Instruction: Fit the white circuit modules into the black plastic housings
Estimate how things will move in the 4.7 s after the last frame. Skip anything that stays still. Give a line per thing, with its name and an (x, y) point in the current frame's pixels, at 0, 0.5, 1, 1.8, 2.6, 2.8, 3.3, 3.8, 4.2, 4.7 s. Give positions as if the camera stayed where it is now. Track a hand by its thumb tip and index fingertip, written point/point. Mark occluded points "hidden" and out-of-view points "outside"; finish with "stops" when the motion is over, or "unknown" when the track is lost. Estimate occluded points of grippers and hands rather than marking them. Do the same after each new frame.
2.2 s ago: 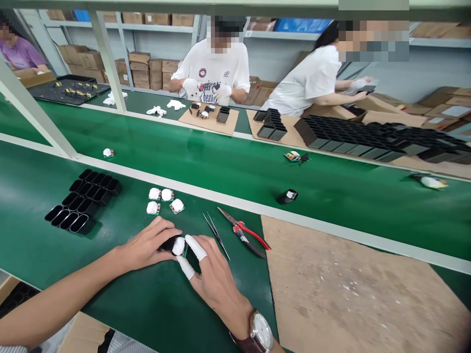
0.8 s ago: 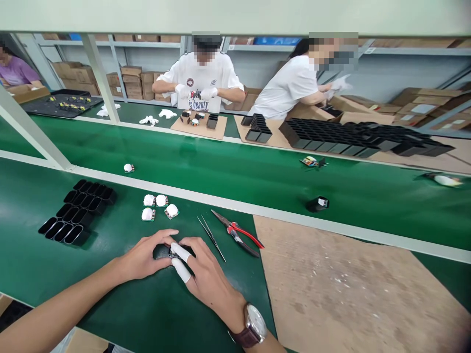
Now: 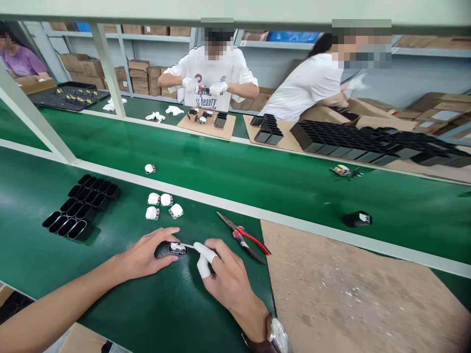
black plastic housing: (174, 250) (168, 250) (169, 251) (191, 235) (206, 179) stops
white circuit module: (177, 247) (175, 247) (176, 248) hidden (207, 175) stops
metal tweezers: (196, 248) (195, 251) (196, 251) (203, 234) (209, 229) (210, 230) (218, 244) stops
white circuit module: (150, 169) (150, 169) (150, 169) (150, 169) (226, 186) (236, 198) (199, 259) (190, 273) (194, 254) (191, 238)
black plastic housing: hidden hidden hidden hidden hidden hidden hidden (145, 208) (168, 239) (163, 247)
left hand: (174, 256)/(180, 230) (174, 257)/(181, 230) (175, 257)/(181, 231) (172, 223)/(171, 225) (212, 187)/(220, 179) (212, 197)/(223, 190) (135, 210)/(134, 196) (144, 215)/(142, 215) (168, 254)/(174, 226) (171, 262)/(175, 226)
right hand: (207, 252)/(197, 247) (205, 260)/(197, 270) (207, 258)/(198, 268) (209, 242)/(201, 229) (212, 240)/(206, 229) (214, 239)/(208, 227) (185, 253)/(183, 242) (191, 257)/(181, 248) (194, 254)/(187, 235) (197, 250)/(192, 234)

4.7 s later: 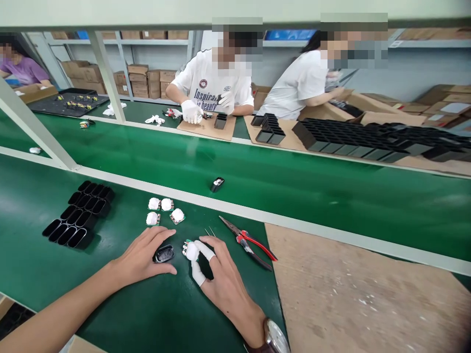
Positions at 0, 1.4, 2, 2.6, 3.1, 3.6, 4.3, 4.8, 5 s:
metal tweezers: (216, 241) (216, 241) (216, 241) (216, 241) (216, 241) (196, 259) (196, 262) (207, 250) (206, 246)
white circuit module: (191, 251) (184, 264) (185, 265) (180, 263) (173, 255) (175, 257) (172, 258) (175, 261) (177, 260)
black plastic housing: (164, 254) (172, 261) (173, 261) (172, 261) (169, 259) (169, 260) (167, 261) (171, 262) (175, 261)
left hand: (173, 270)/(176, 232) (176, 270)/(184, 245) (177, 271)/(184, 246) (179, 274)/(185, 248) (172, 265)/(183, 246) (177, 269)/(179, 251) (178, 269)/(182, 254) stops
right hand: (199, 257)/(194, 241) (192, 272)/(183, 256) (194, 271)/(185, 255) (189, 274)/(186, 274) (200, 258)/(197, 244) (208, 267)/(199, 274) (201, 268)/(193, 282) (213, 256)/(203, 253) (217, 252)/(206, 247)

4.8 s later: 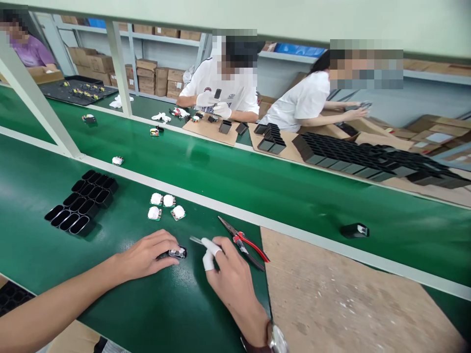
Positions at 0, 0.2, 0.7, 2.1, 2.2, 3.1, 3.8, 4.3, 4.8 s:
metal tweezers: (206, 245) (205, 242) (201, 239) (206, 233) (205, 235) (215, 247) stops
white circuit module: (177, 252) (182, 252) hidden (297, 208) stops
black plastic housing: (173, 253) (179, 253) (194, 245) (294, 210) stops
white circuit module: (117, 161) (117, 161) (117, 161) (189, 248) (186, 259) (193, 257) (186, 252) stops
left hand: (176, 262)/(182, 251) (172, 258)/(179, 249) (170, 234)/(170, 235) (181, 244)/(192, 225) (176, 254)/(185, 227) (170, 251)/(171, 241) (168, 254)/(177, 223) (170, 255)/(178, 225) (168, 253)/(181, 230)
right hand: (211, 251)/(203, 248) (215, 249)/(204, 243) (204, 246)/(199, 234) (213, 248)/(202, 238) (209, 251)/(197, 241) (191, 257)/(183, 245) (194, 262)/(182, 237) (195, 259)/(191, 244) (191, 260)/(185, 249)

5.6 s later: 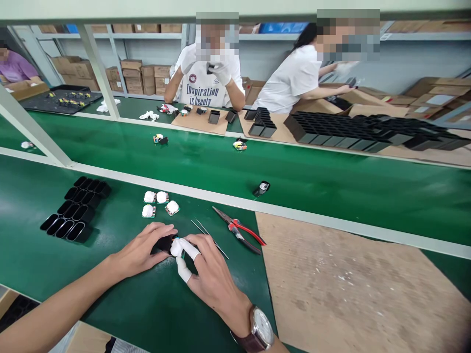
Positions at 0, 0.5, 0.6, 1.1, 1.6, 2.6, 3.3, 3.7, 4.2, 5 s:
metal tweezers: (210, 238) (210, 238) (210, 238) (210, 238) (188, 244) stops
white circuit module: (177, 247) (175, 247) (174, 247) (168, 242) (171, 240) (173, 243) stops
right hand: (185, 254)/(180, 245) (184, 254)/(178, 245) (184, 256)/(179, 251) (180, 252)/(176, 241) (198, 248)/(188, 246) (204, 251)/(193, 256) (200, 249)/(194, 261) stops

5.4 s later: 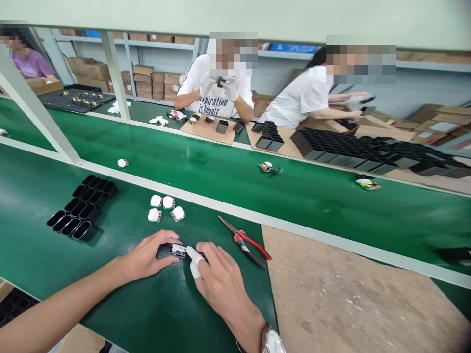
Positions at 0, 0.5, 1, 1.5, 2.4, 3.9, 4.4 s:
metal tweezers: (197, 252) (205, 246) (204, 241) (204, 256) (206, 236) (216, 244) (216, 244)
white circuit module: (178, 249) (181, 250) (198, 250) (199, 257) hidden (208, 178) (208, 178)
black plastic housing: (173, 251) (177, 252) (197, 252) (194, 261) (196, 253) (209, 183) (209, 183)
white circuit module: (123, 163) (123, 163) (123, 163) (123, 163) (123, 163) (188, 254) (191, 258)
left hand: (175, 257)/(179, 239) (175, 260)/(182, 245) (172, 256)/(181, 257) (175, 258)/(184, 248) (171, 233)/(167, 230) (144, 210)/(146, 198) (119, 193)/(117, 190)
right hand: (207, 260)/(197, 269) (213, 250)/(203, 247) (210, 250)/(201, 245) (206, 262)/(201, 271) (211, 249)/(202, 242) (193, 250)/(189, 243) (188, 257)/(184, 249)

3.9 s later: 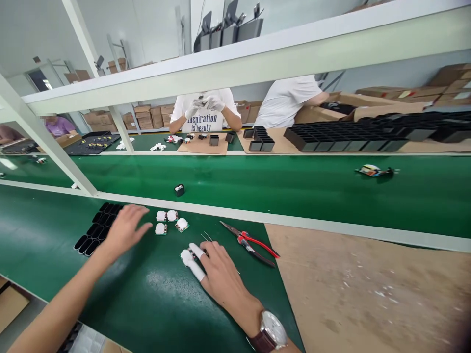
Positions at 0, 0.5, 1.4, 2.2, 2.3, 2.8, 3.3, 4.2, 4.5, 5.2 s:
white circuit module: (186, 256) (188, 258) (192, 244) (188, 241) (188, 241) (177, 244) (172, 244) (171, 245) (174, 243) (178, 244)
black plastic housing: hidden hidden (175, 248) (174, 251) (175, 250) (179, 255) (180, 258) (180, 266) (181, 265) (186, 260)
left hand: (150, 226)/(151, 216) (130, 215)/(128, 213) (180, 260)/(176, 236) (179, 264)/(178, 231) (181, 263)/(180, 236) (181, 264)/(183, 238) (181, 266)/(186, 243) (182, 271)/(188, 262) (183, 268)/(187, 267) (183, 262)/(181, 262)
right hand: (199, 258)/(194, 252) (195, 266)/(190, 258) (200, 262)/(194, 250) (202, 260)/(196, 245) (201, 261)/(196, 246) (199, 267)/(191, 254) (196, 267)/(189, 260) (195, 271)/(187, 259) (195, 269)/(184, 258) (203, 257)/(192, 246)

